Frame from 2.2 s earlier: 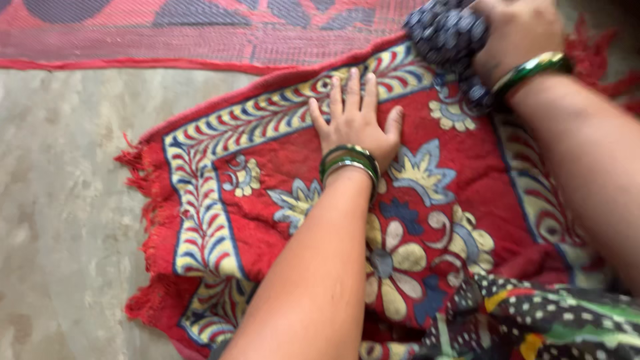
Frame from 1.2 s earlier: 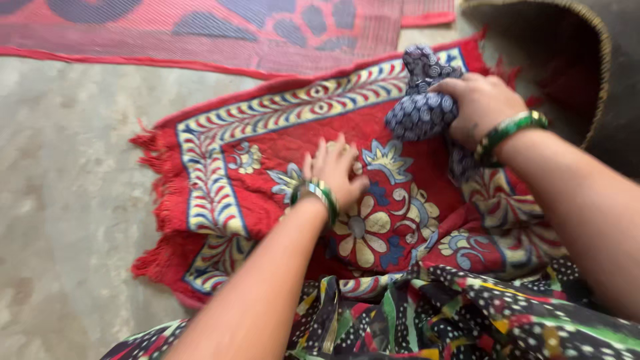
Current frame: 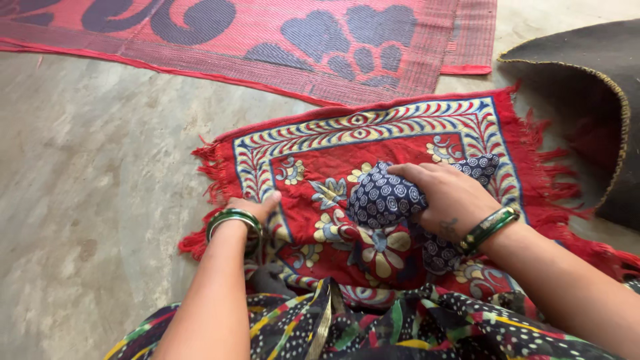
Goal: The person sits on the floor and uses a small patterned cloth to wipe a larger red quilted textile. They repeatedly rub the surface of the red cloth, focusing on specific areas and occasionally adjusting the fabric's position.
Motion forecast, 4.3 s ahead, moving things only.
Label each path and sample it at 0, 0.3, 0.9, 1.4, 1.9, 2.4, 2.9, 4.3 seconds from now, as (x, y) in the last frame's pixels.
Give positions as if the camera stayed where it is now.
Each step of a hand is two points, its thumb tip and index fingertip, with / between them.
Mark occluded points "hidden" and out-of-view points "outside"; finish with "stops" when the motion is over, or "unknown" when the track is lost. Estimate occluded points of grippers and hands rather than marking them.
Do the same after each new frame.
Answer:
red quilted floral textile with fringe: (365, 205) (361, 215) (385, 227) (377, 207) (381, 181) (388, 187) (404, 204) (386, 179)
small navy cloth with white swirls: (400, 200) (407, 175) (383, 166) (384, 193) (391, 225) (449, 169) (478, 103) (426, 213)
left hand: (279, 198)/(241, 207) (285, 166)/(263, 138) (344, 149)/(364, 146) (330, 130)/(367, 138) (284, 124)/(338, 118) (389, 212)/(371, 164) (355, 169)/(371, 169) (323, 138)/(363, 140)
right hand: (421, 213)/(391, 162) (420, 190)/(416, 118) (413, 189)/(408, 128) (412, 211)/(400, 148) (365, 227)/(375, 182) (441, 153)/(436, 141) (455, 114)/(497, 70) (419, 228)/(398, 185)

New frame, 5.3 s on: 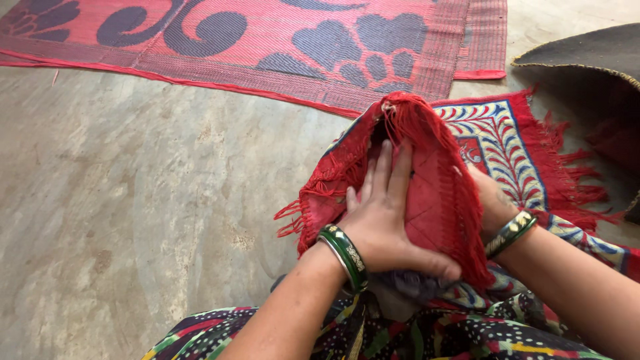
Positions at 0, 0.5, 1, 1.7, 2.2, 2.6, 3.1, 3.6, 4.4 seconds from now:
red quilted floral textile with fringe: (430, 190) (392, 158) (379, 178) (377, 173) (388, 167) (380, 169) (371, 185) (397, 161) (395, 156)
small navy cloth with white swirls: (415, 284) (439, 153) (435, 193) (436, 202) (424, 205) (416, 177) (407, 160) (412, 203) (424, 198)
left hand: (444, 281)/(400, 141) (372, 182)/(392, 178) (319, 129)/(365, 120) (261, 118)/(324, 99) (392, 195)/(391, 205) (391, 184)/(404, 193) (380, 184)/(390, 191) (351, 163)/(375, 171) (388, 177)/(392, 173)
right hand: (446, 167)/(419, 155) (445, 141)/(452, 102) (452, 187)/(415, 143) (443, 238)/(415, 211) (436, 214)/(405, 176) (431, 192)/(403, 132) (440, 177)/(418, 127) (436, 216)/(392, 175) (431, 213)/(407, 171)

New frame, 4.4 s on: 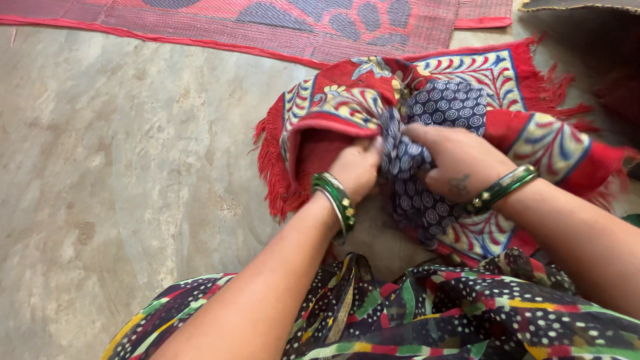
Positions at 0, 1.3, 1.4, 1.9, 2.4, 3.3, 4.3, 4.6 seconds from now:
red quilted floral textile with fringe: (390, 110) (381, 114) (376, 109) (387, 112) (389, 125) (381, 144) (385, 159) (384, 179)
small navy cloth with white swirls: (420, 155) (420, 151) (418, 151) (416, 164) (411, 181) (428, 118) (430, 150) (415, 154)
left hand: (383, 133)/(386, 130) (289, 83)/(327, 82) (288, 80)/(326, 77) (325, 89)/(358, 90) (352, 89)/(382, 106) (377, 111)/(399, 114) (340, 101)/(371, 101) (345, 103)/(381, 110)
right hand: (427, 171)/(403, 126) (422, 173)/(405, 114) (418, 173)/(406, 114) (421, 179)/(397, 142) (429, 171)/(381, 145) (451, 99)/(444, 58) (450, 151)/(422, 113) (429, 169)/(395, 128)

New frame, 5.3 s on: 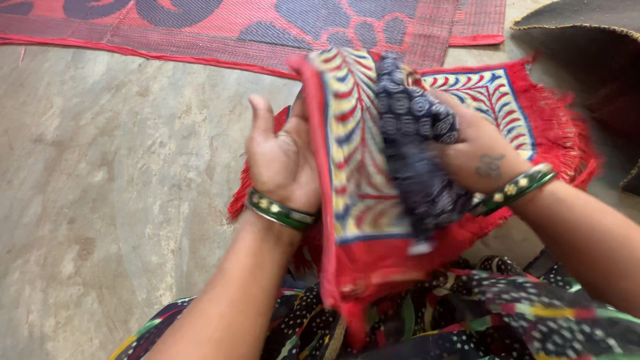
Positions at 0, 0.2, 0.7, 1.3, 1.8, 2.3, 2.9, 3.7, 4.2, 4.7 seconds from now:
red quilted floral textile with fringe: (375, 170) (387, 145) (372, 163) (380, 193) (379, 193) (379, 167) (380, 166) (377, 163) (394, 179) (443, 51)
small navy cloth with white swirls: (415, 145) (418, 165) (435, 127) (411, 153) (419, 162) (429, 182) (425, 185) (431, 146) (486, 64) hidden
left hand: (265, 97)/(331, 74) (368, 122)/(385, 118) (385, 186)/(379, 170) (361, 153)/(361, 138) (377, 156)/(372, 148) (395, 179)/(379, 167) (398, 184)/(384, 164) (392, 176)/(381, 165) (348, 116)/(348, 112) outside
right hand: (416, 156)/(412, 104) (394, 193)/(384, 139) (442, 105)/(446, 75) (429, 156)/(422, 110) (454, 154)/(430, 112) (456, 179)/(421, 148) (449, 175)/(409, 136) (466, 143)/(426, 100) (491, 78)/(486, 13) unknown

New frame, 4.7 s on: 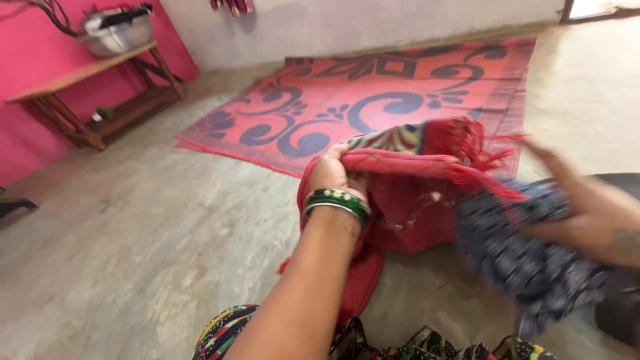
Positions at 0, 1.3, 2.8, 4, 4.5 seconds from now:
red quilted floral textile with fringe: (405, 195) (461, 207) (393, 198) (423, 300) (418, 270)
small navy cloth with white swirls: (525, 245) (543, 246) outside stops
left hand: (345, 142)/(346, 139) (437, 232)/(432, 213) (308, 131)/(305, 126) (427, 214)/(431, 200) (332, 196)/(336, 188)
right hand: (472, 179)/(508, 106) (572, 201)/(569, 186) (584, 147)/(566, 111) (479, 241)/(473, 188) (563, 242)/(534, 195)

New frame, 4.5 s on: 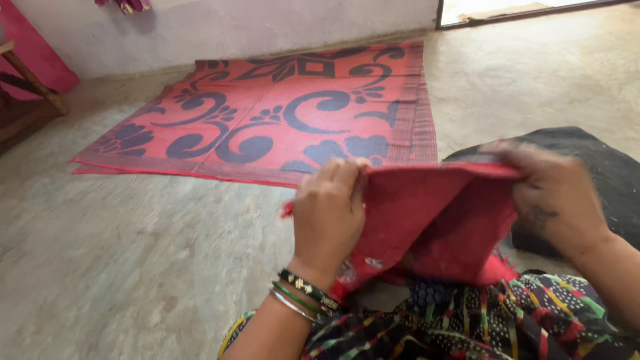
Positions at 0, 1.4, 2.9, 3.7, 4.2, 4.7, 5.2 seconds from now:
red quilted floral textile with fringe: (435, 220) (433, 238) (410, 264) (413, 197) (417, 250) (429, 250) (420, 243)
left hand: (365, 176)/(366, 169) (386, 195)/(401, 176) (397, 213)/(387, 208) (305, 162)/(324, 135) (356, 201)/(371, 189) (386, 226)/(379, 204) (379, 195)/(369, 182)
right hand: (516, 179)/(493, 152) (471, 208)/(441, 167) (470, 234)/(448, 192) (489, 154)/(496, 126) (495, 228)/(462, 190) (457, 200)/(443, 190) (460, 222)/(441, 203)

